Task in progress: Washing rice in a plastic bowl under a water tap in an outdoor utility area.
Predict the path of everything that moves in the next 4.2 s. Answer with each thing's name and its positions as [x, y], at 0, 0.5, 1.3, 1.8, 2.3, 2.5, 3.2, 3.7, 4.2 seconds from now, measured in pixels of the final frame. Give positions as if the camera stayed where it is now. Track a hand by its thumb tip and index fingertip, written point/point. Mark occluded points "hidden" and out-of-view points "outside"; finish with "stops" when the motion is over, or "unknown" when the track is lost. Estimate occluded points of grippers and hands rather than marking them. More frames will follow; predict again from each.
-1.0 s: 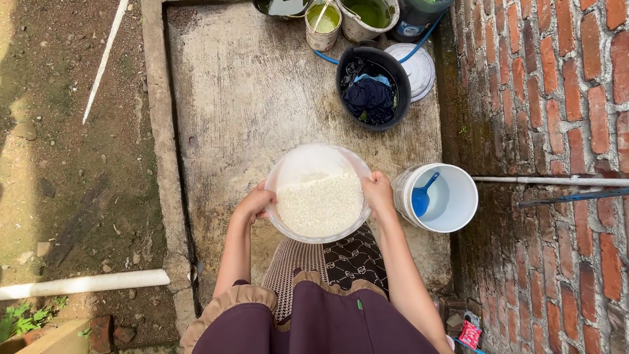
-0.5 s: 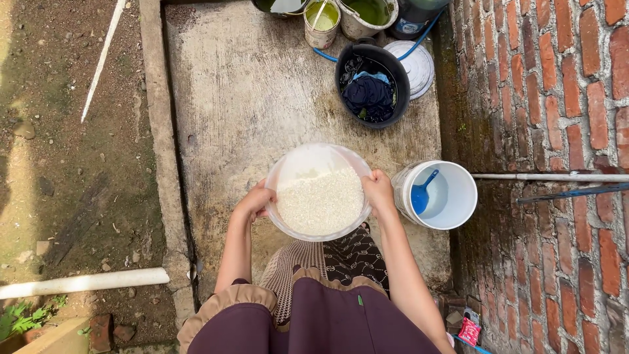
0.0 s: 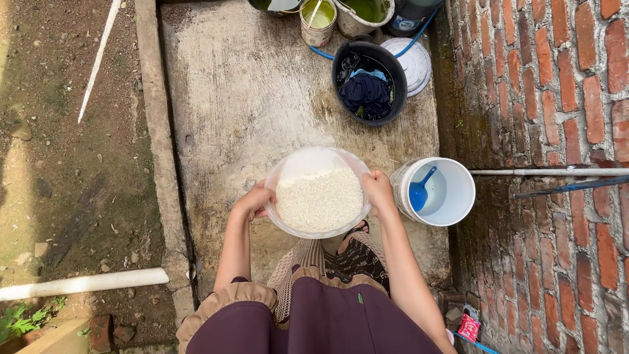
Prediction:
translucent plastic bowl of rice: [318, 193] [318, 193] [317, 195] [318, 197] [317, 198] [317, 198] [321, 192] [352, 173] [418, 189]
left hand: [273, 202]/[271, 181] [272, 200]/[271, 182] [272, 199]/[274, 188] [273, 199]/[276, 187] [271, 200]/[275, 190] [272, 199]/[275, 189] [276, 192]/[280, 180] [310, 164]/[301, 152] [385, 170]/[386, 175]
right hand: [365, 176]/[365, 180] [365, 178]/[365, 182] [364, 183]/[363, 184] [364, 185]/[364, 185] [363, 185]/[363, 187] [363, 185]/[362, 186] [365, 187]/[366, 187] [387, 201]/[394, 191] [438, 230]/[452, 223]

